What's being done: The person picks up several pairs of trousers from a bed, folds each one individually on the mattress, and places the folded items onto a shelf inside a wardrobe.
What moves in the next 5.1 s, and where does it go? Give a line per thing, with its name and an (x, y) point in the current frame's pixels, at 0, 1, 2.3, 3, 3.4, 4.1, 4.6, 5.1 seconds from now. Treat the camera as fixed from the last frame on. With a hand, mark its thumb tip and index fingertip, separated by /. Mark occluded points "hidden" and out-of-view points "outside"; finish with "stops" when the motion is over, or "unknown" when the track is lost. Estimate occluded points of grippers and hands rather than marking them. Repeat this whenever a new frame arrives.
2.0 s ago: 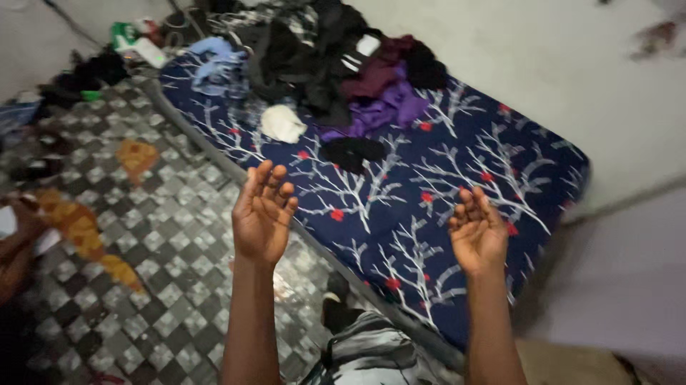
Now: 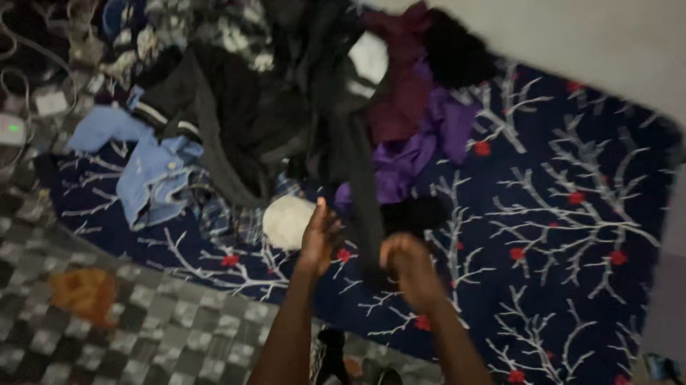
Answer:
black trousers: (352, 139) outside hidden outside outside outside outside outside
left hand: (321, 201)/(335, 203) (441, 337)/(453, 344) outside (420, 308)/(396, 288) (387, 325)/(397, 285) (322, 307)/(308, 287) outside outside
right hand: (400, 246)/(387, 253) outside outside outside outside outside outside outside

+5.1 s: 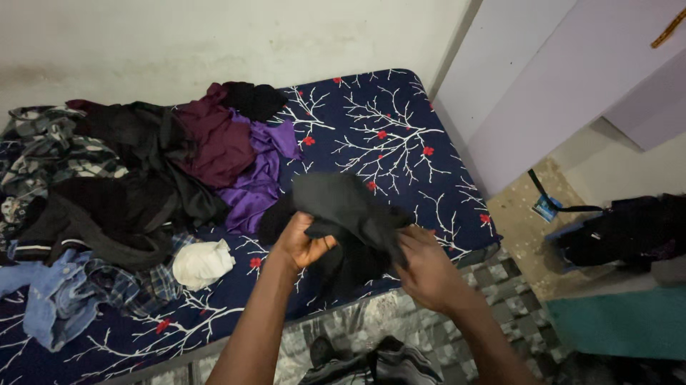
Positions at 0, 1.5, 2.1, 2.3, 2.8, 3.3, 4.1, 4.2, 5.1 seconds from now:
black trousers: (348, 227) (560, 179) (580, 164) (554, 190) (570, 173) (563, 178) (562, 166) (533, 153) outside
left hand: (324, 207)/(336, 204) (549, 9)/(558, 2) (582, 52)/(552, 25) (487, 73)/(477, 58) (519, 59)/outside (513, 64)/outside (516, 18)/outside (492, 2)/outside outside
right hand: (397, 265)/(388, 240) outside outside outside/(658, 52) outside/(674, 39) outside outside outside outside

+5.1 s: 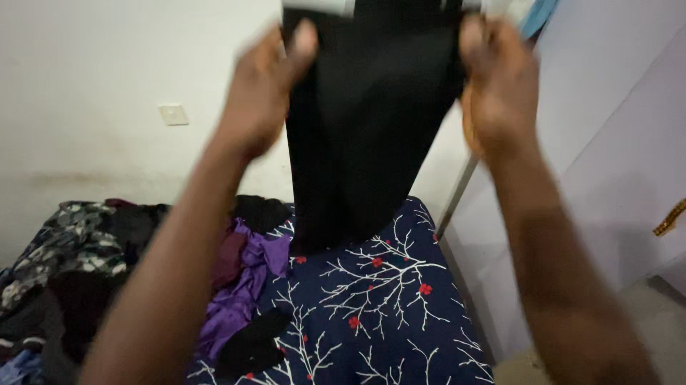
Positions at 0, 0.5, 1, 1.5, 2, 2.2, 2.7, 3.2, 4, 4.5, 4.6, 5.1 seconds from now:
black trousers: (359, 128) (335, 322) outside (343, 370) (340, 352) (338, 344) (333, 330) (323, 315) (324, 288) (332, 306) stops
left hand: (309, 50)/(309, 58) (322, 373)/(318, 367) outside outside (322, 384)/outside (307, 320)/(290, 320) (286, 281)/(284, 281) (281, 268)/(276, 276) (290, 260)/(284, 265) (297, 313)/(295, 326) (302, 327)/(298, 340) (306, 355)/(302, 366)
right hand: (470, 43)/(461, 58) (394, 360)/(390, 363) outside outside outside outside (373, 315)/(377, 321) (348, 270)/(362, 268) (349, 257)/(356, 260) (360, 296)/(371, 297) (360, 299)/(370, 297) (365, 353)/(378, 352)

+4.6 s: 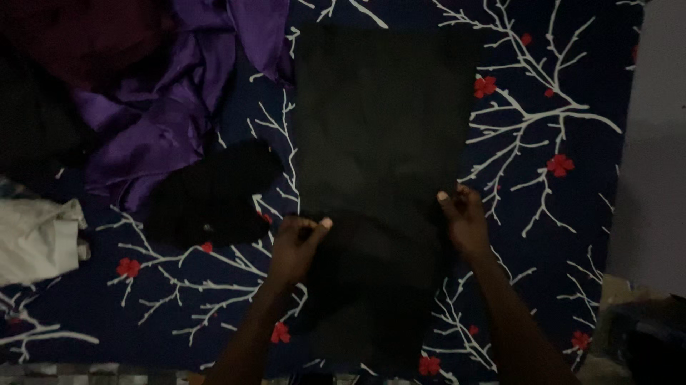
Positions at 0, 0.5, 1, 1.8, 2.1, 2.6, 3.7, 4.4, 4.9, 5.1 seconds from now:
black trousers: (381, 198) (383, 202) (388, 226) (388, 318) (391, 309) (400, 292) (385, 287) (363, 160) (364, 130) (367, 132)
left hand: (323, 223)/(314, 236) (325, 264)/(316, 268) (371, 318)/(339, 293) outside outside (360, 367)/(341, 360) outside (344, 108)/(330, 73) (356, 96)/(341, 60) (356, 95)/(342, 58)
right hand: (439, 194)/(451, 186) (428, 289)/(444, 281) (426, 311)/(434, 308) outside outside outside outside (409, 89)/(421, 103) (387, 168)/(402, 143) (411, 211)/(426, 190)

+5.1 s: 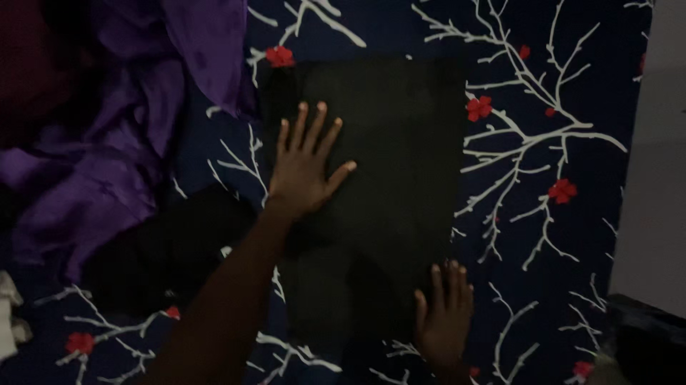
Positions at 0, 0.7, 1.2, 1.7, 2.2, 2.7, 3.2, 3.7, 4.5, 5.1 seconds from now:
black trousers: (367, 201) (390, 197) (381, 220) (374, 363) outside (396, 381) (392, 357) (384, 351) (401, 366) outside
left hand: (355, 165)/(337, 119) (352, 311)/(324, 283) (316, 331)/(308, 333) outside outside outside/(315, 364) (318, 344)/(297, 334) outside (340, 357)/(301, 327) outside
right hand: (417, 288)/(434, 263) (429, 287)/(466, 265) (426, 331)/(436, 326) outside outside outside/(457, 359) (445, 376)/(456, 350) outside/(461, 371) (457, 343)/(502, 320) outside

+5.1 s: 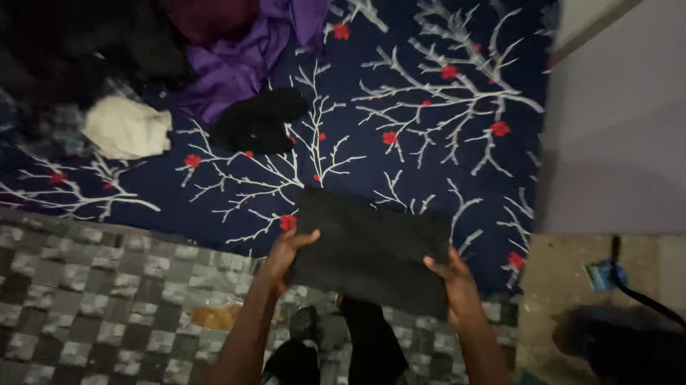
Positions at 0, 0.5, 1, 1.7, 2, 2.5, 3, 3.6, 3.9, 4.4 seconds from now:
black trousers: (372, 251) (404, 343) outside outside outside outside outside outside outside outside
left hand: (316, 228)/(323, 223) (323, 287)/(333, 292) (459, 335)/(480, 354) outside outside outside outside outside outside outside
right hand: (426, 259)/(429, 236) outside/(475, 352) outside outside outside outside outside outside outside outside

